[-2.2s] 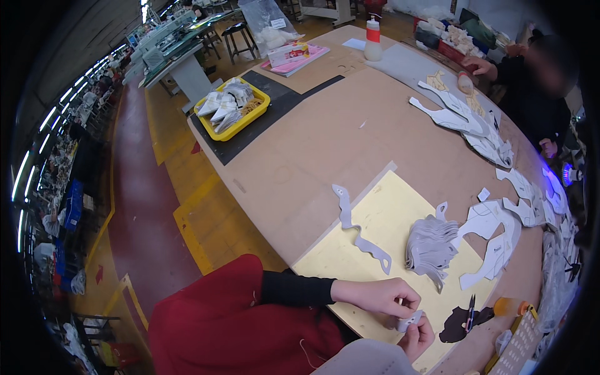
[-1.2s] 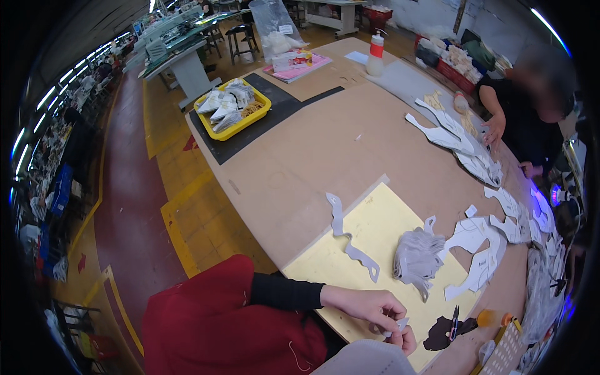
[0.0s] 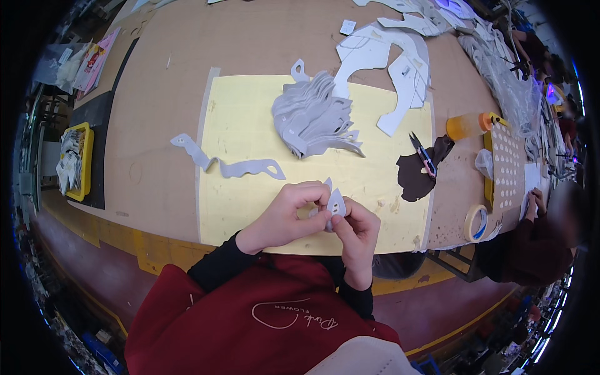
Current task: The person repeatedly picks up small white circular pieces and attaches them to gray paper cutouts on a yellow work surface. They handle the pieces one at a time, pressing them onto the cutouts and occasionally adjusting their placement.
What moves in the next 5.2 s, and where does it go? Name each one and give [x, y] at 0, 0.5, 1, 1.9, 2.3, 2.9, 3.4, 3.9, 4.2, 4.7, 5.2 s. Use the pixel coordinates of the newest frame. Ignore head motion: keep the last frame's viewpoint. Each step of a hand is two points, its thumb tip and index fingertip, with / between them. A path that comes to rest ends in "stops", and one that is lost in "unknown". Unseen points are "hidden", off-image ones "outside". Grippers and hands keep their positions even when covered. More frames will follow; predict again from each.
gray wavy cutout strip: [334, 206] [331, 213] [331, 231] [326, 236] [330, 224] [342, 214] [341, 208] [335, 203] [337, 204] [298, 182] [234, 179]
left hand: [330, 216]/[320, 213] [326, 218]/[326, 219] [333, 236]/[327, 236] [330, 232]/[322, 234] [333, 218]/[327, 220] [334, 224]/[330, 225] [335, 214]/[329, 213] [329, 205]/[324, 207] [330, 207]/[329, 204] [284, 165]/[287, 161] [186, 145]/[186, 139]
right hand: [327, 215]/[330, 222] [331, 217]/[334, 224] [330, 232]/[334, 239] [325, 239]/[332, 244] [330, 220]/[334, 229] [337, 218]/[340, 228] [337, 213]/[335, 220] [344, 204]/[339, 206] [348, 204]/[342, 206] [308, 220]/[313, 205] [315, 202]/[315, 189]

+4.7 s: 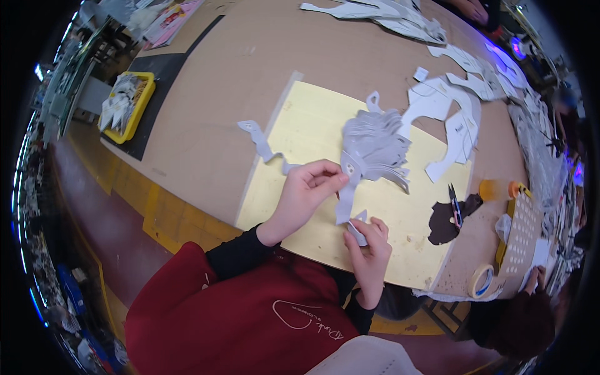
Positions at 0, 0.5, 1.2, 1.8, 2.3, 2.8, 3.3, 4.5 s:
gray wavy cutout strip: [346, 199] [285, 179] [288, 182] stops
left hand: [342, 180]/[345, 177] [250, 132]/[250, 127] [363, 257]/[374, 251] [355, 241]/[360, 237] stops
right hand: [342, 236]/[351, 223] [354, 221]/[358, 210] [461, 261]/[464, 253] [516, 261]/[520, 259] [498, 242]/[507, 246] [494, 242]/[503, 248] [493, 244]/[501, 248] [502, 245]/[516, 245]

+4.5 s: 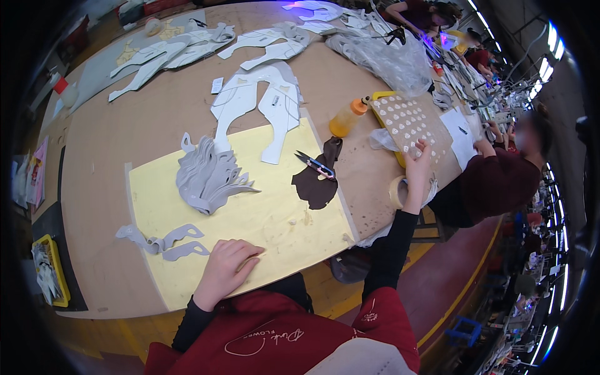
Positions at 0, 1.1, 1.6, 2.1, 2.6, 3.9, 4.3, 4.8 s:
small white piece: [419, 145] [439, 159] [286, 232] [253, 248] [245, 243] stops
tiny yellowish wad: hidden hidden hidden hidden hidden hidden [302, 215] [253, 239]
left hand: [256, 261]/[260, 253] [237, 260]/[239, 247] [203, 265]/[191, 245] [247, 248]/[235, 231] [242, 248]/[235, 238] [235, 250]/[242, 240] [230, 244]/[233, 239] [229, 254]/[242, 245]
right hand: [403, 152]/[417, 142] [437, 158]/[437, 156] [281, 241]/[285, 224] [260, 244]/[251, 222] [249, 251]/[249, 248] [294, 227]/[293, 214] [304, 221]/[306, 214] [259, 242]/[256, 236]

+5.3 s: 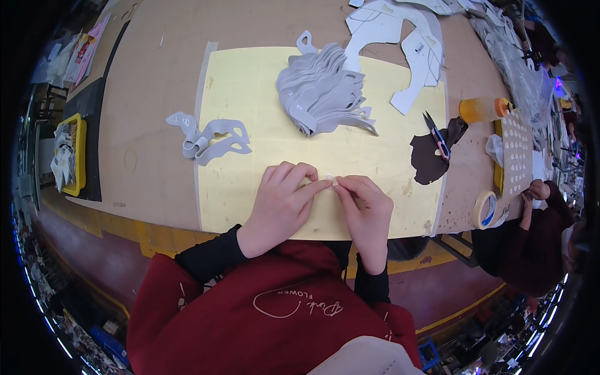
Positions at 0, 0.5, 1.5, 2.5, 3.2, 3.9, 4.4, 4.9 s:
tiny yellowish wad: [336, 183] [343, 183] [329, 199] [326, 189] [333, 196] [334, 202] [337, 197] [329, 189]
right hand: [339, 188]/[340, 179] [346, 188]/[347, 180] [331, 205]/[335, 202] [328, 195]/[331, 191] [334, 201]/[338, 198] [336, 207]/[339, 204] [335, 202]/[340, 196] [331, 193]/[336, 189]

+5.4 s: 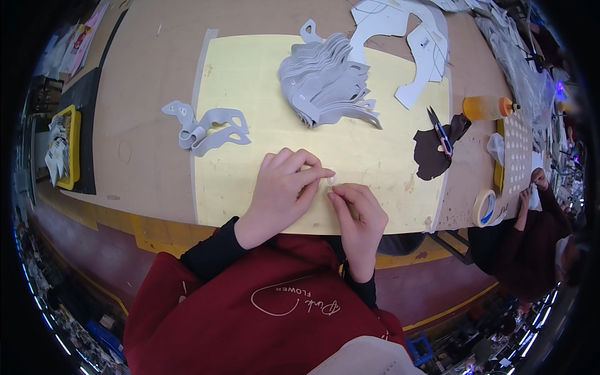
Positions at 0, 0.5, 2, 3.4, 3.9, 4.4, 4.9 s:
tiny yellowish wad: [330, 189] [331, 193] [333, 183] [364, 193] [336, 171] [334, 169] [408, 171]
left hand: [313, 180]/[330, 175] [315, 178]/[329, 175] [327, 175]/[322, 141] [321, 197]/[328, 183] [322, 196]/[332, 179] [321, 195]/[332, 179] [323, 191]/[326, 177]
right hand: [333, 195]/[337, 190] [335, 200]/[339, 195] [334, 189]/[338, 183] [364, 198]/[367, 191] [343, 174]/[341, 165] [341, 172]/[340, 165] [408, 175]/[413, 171]

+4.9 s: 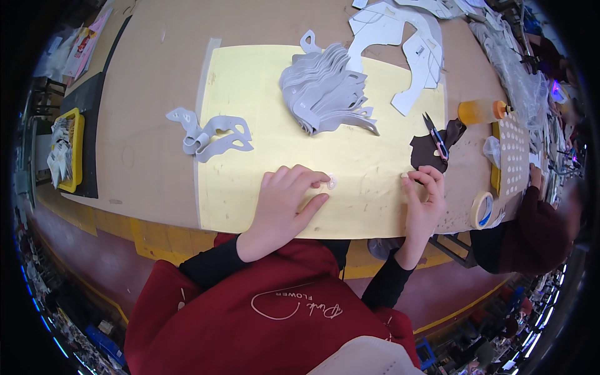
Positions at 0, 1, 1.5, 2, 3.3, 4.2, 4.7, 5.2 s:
gray wavy cutout strip: hidden hidden [301, 130] [320, 147] [334, 225] [325, 209] stops
tiny yellowish wad: [405, 175] [411, 182] [411, 189] hidden hidden hidden hidden hidden
left hand: [322, 196]/[325, 182] [297, 127]/[301, 117] [292, 141]/[300, 130] [302, 150]/[317, 141] [314, 210]/[317, 201] [324, 178]/[324, 165] [322, 181]/[324, 175] [319, 186]/[325, 179]
right hand: [405, 180]/[409, 175] [421, 193]/[420, 180] [420, 194]/[429, 181] [411, 218]/[399, 184] [319, 223]/[325, 200] [332, 205]/[334, 197] stops

